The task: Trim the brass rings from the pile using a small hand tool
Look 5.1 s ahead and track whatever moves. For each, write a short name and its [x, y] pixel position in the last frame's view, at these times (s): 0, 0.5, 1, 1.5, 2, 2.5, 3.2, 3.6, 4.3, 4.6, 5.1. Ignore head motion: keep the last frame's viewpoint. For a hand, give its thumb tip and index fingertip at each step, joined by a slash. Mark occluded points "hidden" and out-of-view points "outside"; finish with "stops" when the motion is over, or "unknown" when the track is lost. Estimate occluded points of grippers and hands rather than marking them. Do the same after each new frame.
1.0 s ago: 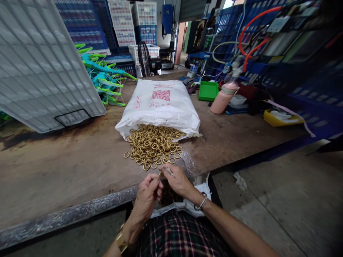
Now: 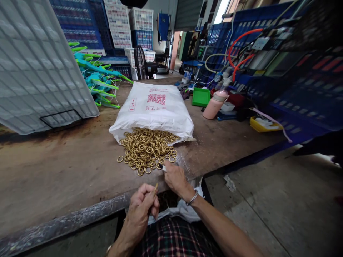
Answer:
small white-handled trimming knife: [163, 168] [164, 160] [166, 166] [160, 174] [160, 172] [155, 182] [154, 181] [165, 169] [168, 165] [170, 171] [162, 175]
brass ring: hidden hidden [159, 167] [151, 177] [152, 180] [149, 182] [148, 183] [148, 186] [146, 196] hidden hidden
brass ring: hidden hidden hidden hidden hidden hidden hidden hidden hidden [164, 176] [154, 184]
left hand: [154, 188]/[154, 195] [151, 184]/[151, 185] [151, 175]/[150, 178] [152, 177]/[151, 183] [152, 180]/[154, 186] [150, 179]/[151, 185] [150, 181]/[150, 189] [148, 183]/[150, 190] [150, 183]/[149, 189] [156, 185]/[155, 186] [156, 185]/[156, 188]
right hand: [168, 171]/[163, 169] [165, 160]/[165, 159] [163, 166]/[162, 164] [153, 173]/[153, 177] [154, 173]/[154, 180] [159, 185]/[154, 185] [158, 183]/[155, 180] [166, 172]/[162, 167] [166, 168]/[167, 164] [165, 172]/[163, 174] [153, 178]/[157, 183]

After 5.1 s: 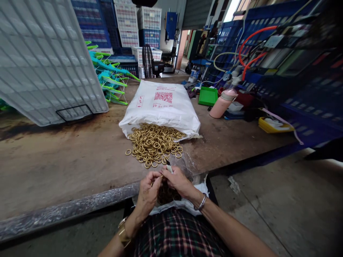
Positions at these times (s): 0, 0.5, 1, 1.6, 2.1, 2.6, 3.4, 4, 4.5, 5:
small white-handled trimming knife: [169, 168] [166, 168] [164, 177] [163, 177] [170, 160] [169, 159] [172, 164] [170, 166] stops
brass ring: [161, 176] [160, 176] [159, 174] [157, 177] [156, 188] [153, 186] hidden hidden hidden hidden
left hand: [164, 177]/[163, 179] [162, 176]/[161, 181] [159, 173]/[158, 178] [159, 174]/[158, 178] [160, 177]/[163, 185] [156, 174]/[156, 179] [163, 175]/[163, 177] [164, 174]/[163, 179] [162, 173]/[161, 178] [160, 174]/[160, 179]
right hand: [161, 170]/[164, 175] [161, 169]/[164, 177] [165, 176]/[163, 179] [167, 179]/[162, 177] [170, 161]/[169, 159] [169, 161]/[168, 157] [163, 172]/[163, 173] [162, 168]/[165, 177] [161, 169]/[163, 177] [161, 169]/[161, 176]

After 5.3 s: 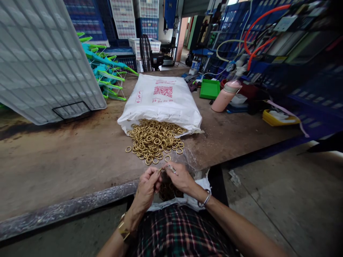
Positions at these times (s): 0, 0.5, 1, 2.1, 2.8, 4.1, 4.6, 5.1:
small white-handled trimming knife: [171, 168] [165, 174] [164, 176] [170, 164] [167, 163] [164, 173] [163, 175] [182, 151]
brass ring: hidden hidden hidden [163, 166] [158, 170] [157, 171] [157, 173] [162, 179]
small bunch of brass rings: hidden hidden hidden [152, 184] hidden hidden hidden [157, 190]
left hand: [159, 170]/[158, 176] [160, 171]/[158, 176] [159, 176]/[157, 184] [157, 169]/[156, 173] [158, 171]/[159, 175] [155, 170]/[155, 176] [159, 175]/[158, 183] [164, 176]/[164, 178]
right hand: [166, 168]/[165, 174] [168, 176]/[164, 176] [169, 177]/[165, 174] [164, 164]/[160, 164] [158, 165]/[161, 175] [163, 174]/[161, 177] [167, 175]/[163, 172] [180, 150]/[182, 149]

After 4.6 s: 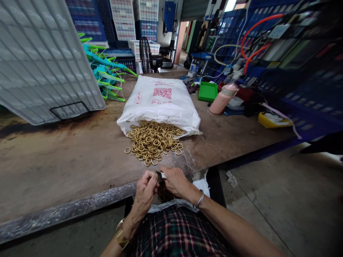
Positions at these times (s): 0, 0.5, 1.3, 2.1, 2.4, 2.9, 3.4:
small white-handled trimming knife: [162, 176] [180, 152] [168, 161] [166, 164] [160, 175] [158, 173] [158, 158]
brass ring: [156, 174] [161, 180] hidden hidden hidden hidden hidden
brass ring: hidden hidden [160, 172] [157, 172] [154, 173] [152, 174] [152, 181]
small bunch of brass rings: hidden [156, 191] [147, 182] hidden hidden hidden [148, 191]
left hand: [159, 176]/[157, 184] [163, 177]/[163, 179] [159, 175]/[158, 170] [157, 173]/[157, 178] [156, 171]/[154, 177] [155, 175]/[155, 183] [152, 175]/[153, 178]
right hand: [166, 176]/[162, 173] [179, 151]/[181, 150] [161, 166]/[160, 168] [159, 166]/[158, 173] [163, 177]/[160, 178] [165, 172]/[161, 170] [160, 159]/[157, 155]

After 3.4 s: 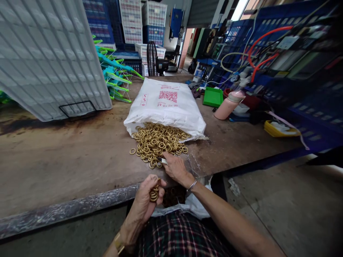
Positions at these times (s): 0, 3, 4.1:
small white-handled trimming knife: [163, 161] [182, 164] [174, 175]
right hand: [165, 162]/[162, 158] [169, 170]/[172, 171] [176, 177]/[170, 175]

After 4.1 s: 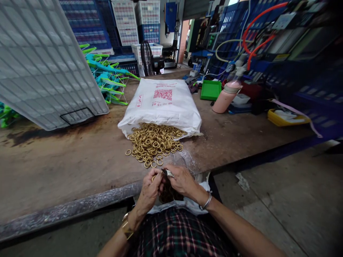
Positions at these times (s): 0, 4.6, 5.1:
small white-handled trimming knife: [168, 173] [167, 167] [167, 165]
right hand: [170, 175]/[164, 174] [159, 169]/[160, 171] unknown

